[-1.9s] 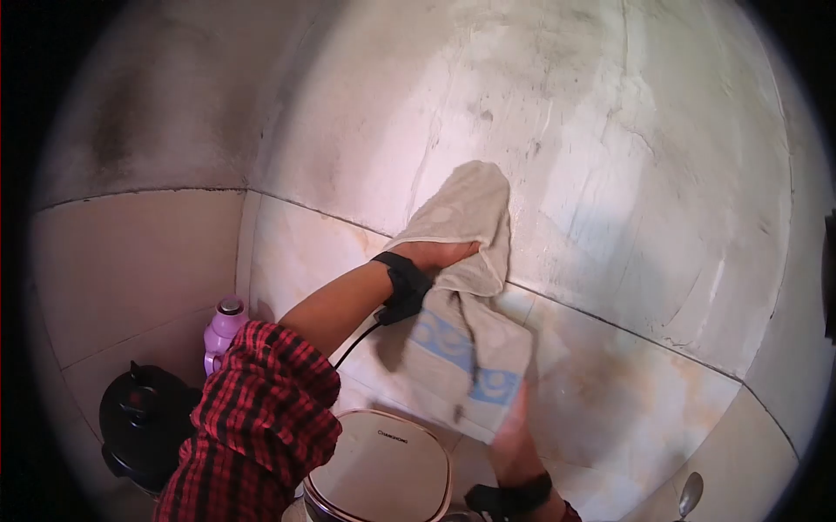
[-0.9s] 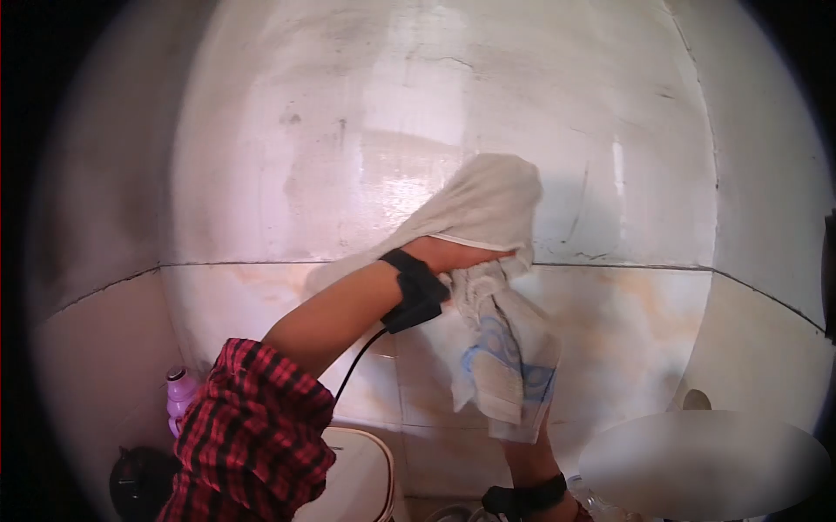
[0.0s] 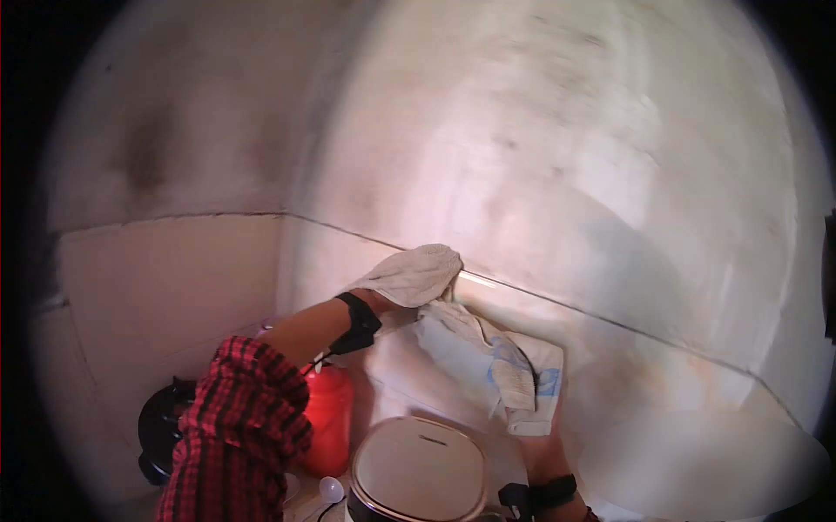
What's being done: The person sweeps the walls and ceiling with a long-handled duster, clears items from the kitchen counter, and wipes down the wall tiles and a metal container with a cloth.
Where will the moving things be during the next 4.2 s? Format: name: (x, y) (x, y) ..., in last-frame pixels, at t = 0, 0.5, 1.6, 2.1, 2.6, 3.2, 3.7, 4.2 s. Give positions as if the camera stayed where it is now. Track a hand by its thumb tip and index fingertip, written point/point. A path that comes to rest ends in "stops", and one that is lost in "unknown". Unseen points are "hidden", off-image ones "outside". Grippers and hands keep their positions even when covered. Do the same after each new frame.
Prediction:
grey cloth with blue stripe: (464, 326) (413, 260) (626, 368) (624, 392) (640, 392) (685, 400) (745, 372) (733, 403)
left hand: (440, 283)/(455, 263) (416, 236)/(413, 226) (606, 358)/(606, 338) (620, 287)/(645, 289) (636, 290)/(660, 294) (639, 294)/(647, 312) (736, 361)/(739, 349) (740, 383)/(754, 370)
right hand: (538, 362)/(515, 340) (454, 270)/(454, 255) (663, 363)/(655, 364) (653, 460)/(651, 449) (679, 400)/(677, 390) (776, 322)/(767, 304) (750, 405)/(772, 366) outside

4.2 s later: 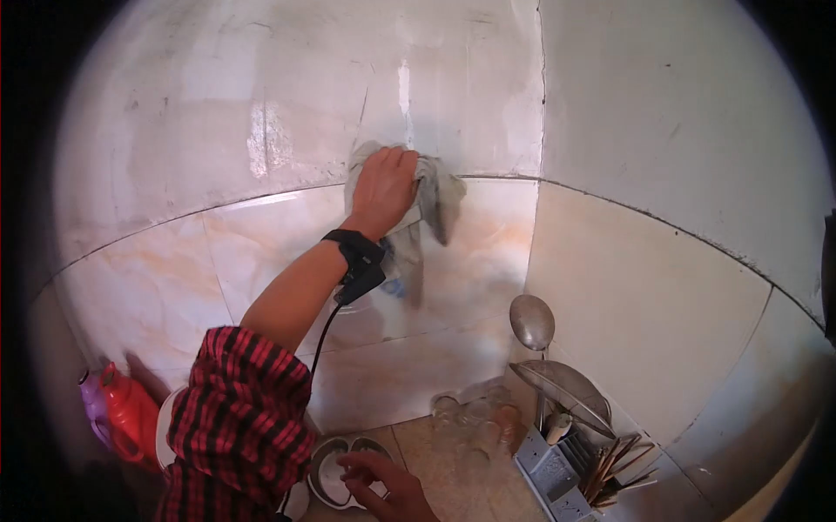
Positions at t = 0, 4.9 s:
grey cloth with blue stripe: (411, 209) (71, 198)
right hand: (348, 487)/(342, 462) (130, 453)/(133, 447)

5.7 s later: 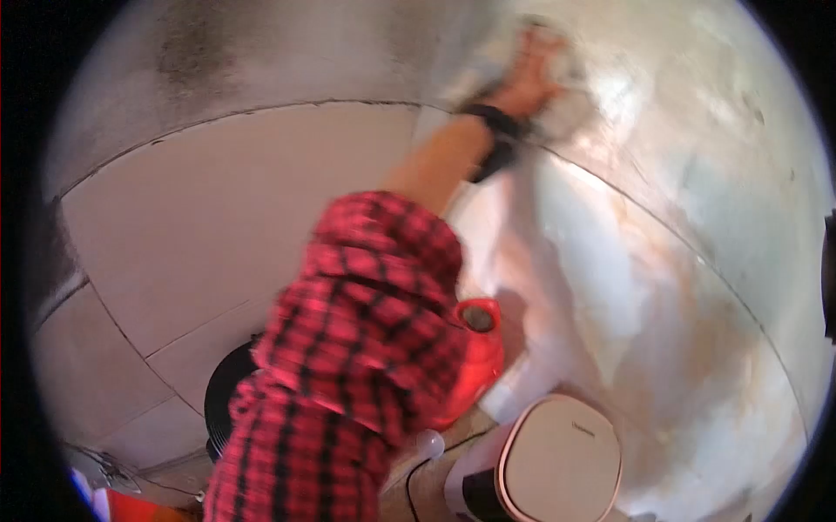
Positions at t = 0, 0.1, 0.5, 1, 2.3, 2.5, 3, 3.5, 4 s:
grey cloth with blue stripe: (542, 85) (446, 107) (598, 177) (761, 489) outside outside outside outside outside
left hand: (565, 94)/(564, 47) (476, 91)/(464, 60) (622, 173)/(607, 133) unknown
right hand: (461, 436)/(460, 414) (447, 466)/(446, 442) outside outside outside outside outside outside outside

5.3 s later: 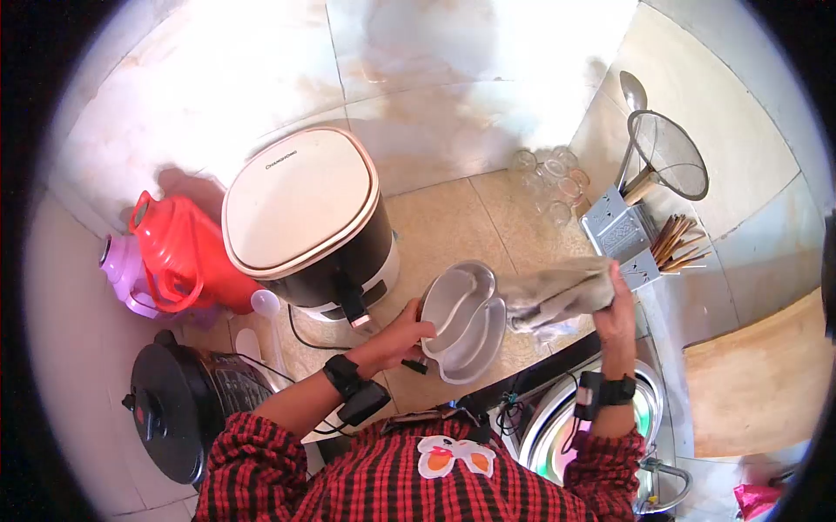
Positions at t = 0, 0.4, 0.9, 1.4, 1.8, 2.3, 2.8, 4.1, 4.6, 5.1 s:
grey cloth with blue stripe: (559, 295) (487, 299) (500, 302) (497, 306) (495, 302) (506, 290) (503, 297) (518, 283) (510, 308) (509, 306)
two-compartment metal container: (464, 321) (469, 329) (478, 313) (489, 295) (494, 293) (523, 276) (541, 271) (480, 292) (470, 301) (471, 297)
left hand: (436, 331)/(435, 307) (453, 332)/(452, 298) (455, 326)/(458, 284) (465, 319)/(468, 269) (470, 318)/(477, 265) (487, 309)/(499, 254) (495, 303)/(505, 251) (455, 308)/(460, 259) (451, 323)/(454, 269) (450, 320)/(456, 267)
right hand: (609, 262)/(595, 257) (454, 331)/(458, 316) (484, 277)/(496, 270) (490, 290)/(499, 264) (506, 281)/(516, 263) (526, 278)/(541, 246) (543, 278)/(551, 270) (499, 300)/(507, 288) (477, 289)/(480, 278) (472, 286)/(479, 272)

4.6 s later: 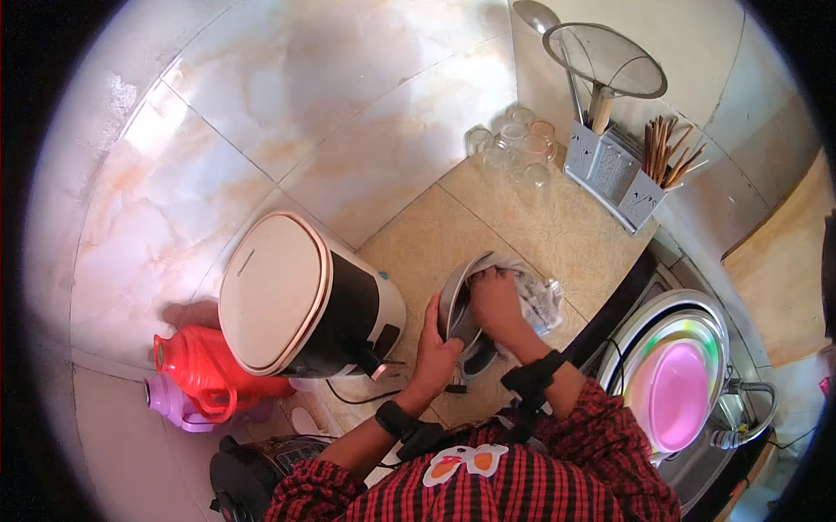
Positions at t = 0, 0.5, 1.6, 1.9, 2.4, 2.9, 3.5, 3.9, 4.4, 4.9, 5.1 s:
grey cloth with blue stripe: (525, 295) (523, 294) (545, 287) (545, 287) (545, 287) (545, 287) (545, 287) (545, 287) (545, 287) (545, 287) (527, 306)
two-compartment metal container: (468, 316) (466, 311) (465, 317) (475, 319) (481, 323) (475, 338) (472, 339) (470, 341) (470, 345) (455, 346) (446, 343)
left hand: (456, 345)/(440, 291) (455, 342)/(439, 289) (431, 346)/(425, 282) (439, 352)/(437, 283) (452, 352)/(444, 288) (447, 343)/(437, 298) (439, 347)/(443, 303) (435, 347)/(441, 306) (435, 350)/(443, 306) (415, 351)/(416, 307) (412, 352)/(410, 303)
right hand: (477, 296)/(476, 284) (470, 296)/(472, 278) (484, 271)/(501, 246) (494, 269)/(513, 255) (497, 272)/(512, 257) (489, 286)/(497, 272) (456, 294)/(478, 266) (449, 309)/(466, 265) (451, 315)/(463, 267) (497, 291)/(510, 257) (532, 300)/(540, 288)

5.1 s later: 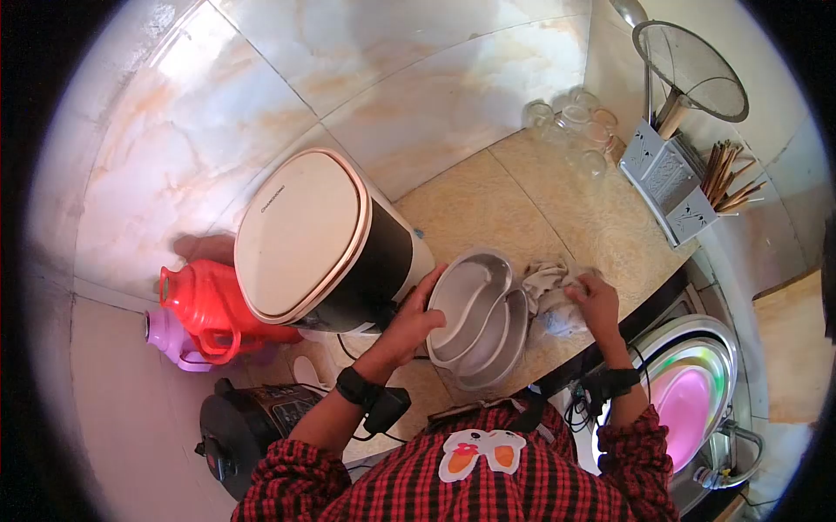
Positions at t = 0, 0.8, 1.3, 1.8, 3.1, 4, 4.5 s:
grey cloth with blue stripe: (559, 295) (529, 291) (501, 310) (555, 283) (565, 267) (559, 279) (570, 237)
two-compartment metal container: (477, 318) (490, 327) (473, 309) (486, 303) (521, 282) (526, 280) (540, 261)
left hand: (440, 322)/(446, 269) (467, 329)/(476, 276) (447, 319)/(454, 268) (457, 306)/(463, 256) (486, 300)/(497, 232) (487, 297)/(504, 226) (494, 298)/(516, 218)
right hand: (568, 290)/(577, 280) (491, 291)/(502, 279) (559, 292)/(546, 278) (519, 290)/(517, 268) (521, 272)/(525, 238) (505, 283)/(504, 257) (551, 233)/(561, 194)

